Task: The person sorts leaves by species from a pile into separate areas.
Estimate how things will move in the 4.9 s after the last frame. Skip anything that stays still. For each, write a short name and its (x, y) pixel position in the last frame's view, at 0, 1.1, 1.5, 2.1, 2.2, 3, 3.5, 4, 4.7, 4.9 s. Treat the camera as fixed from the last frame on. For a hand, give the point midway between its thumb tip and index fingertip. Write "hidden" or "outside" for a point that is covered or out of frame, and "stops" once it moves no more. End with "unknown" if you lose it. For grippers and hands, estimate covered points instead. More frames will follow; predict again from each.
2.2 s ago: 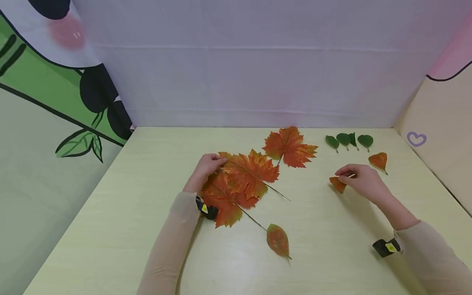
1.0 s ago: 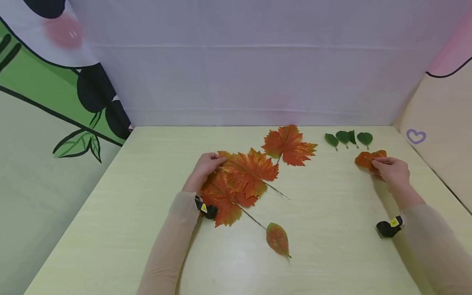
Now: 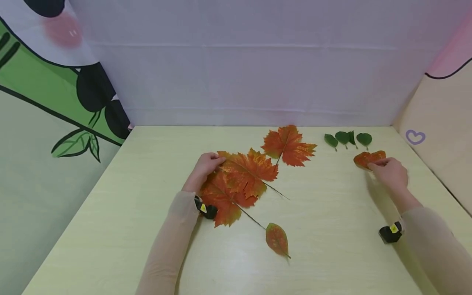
small orange leaf with green tip: (277, 239) (277, 239) (273, 235) (280, 233) (283, 229) (318, 198) (338, 174) (343, 169) (349, 161) (349, 161)
right hand: (361, 165) (268, 226) (263, 242) (272, 236) (275, 233) (315, 192) (334, 169) unknown

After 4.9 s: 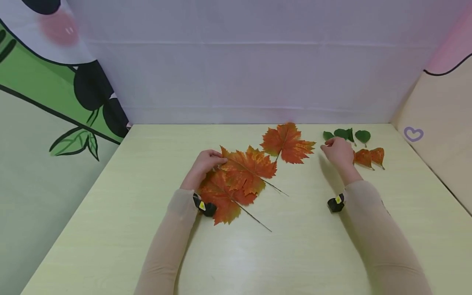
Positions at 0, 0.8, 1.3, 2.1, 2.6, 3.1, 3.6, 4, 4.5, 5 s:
large yellow-orange maple leaf: (249, 169) (251, 168) (251, 168) (250, 162) (250, 158) (239, 147) (218, 139) (196, 135) (177, 140) (180, 143)
left hand: (218, 158) (221, 156) (222, 155) (222, 148) (227, 147) (217, 135) (196, 126) (173, 122) (155, 126) (153, 133)
right hand: (318, 146) (293, 152) (294, 149) (304, 145) (306, 143) (302, 145) stops

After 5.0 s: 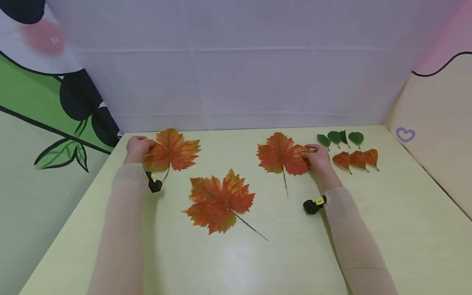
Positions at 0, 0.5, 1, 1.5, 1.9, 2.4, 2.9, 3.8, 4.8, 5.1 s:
large red maple leaf with green patches: (220, 202) (220, 202) (220, 202) (220, 202) (220, 202) (220, 202) (224, 200) (228, 203) (221, 173) (220, 166)

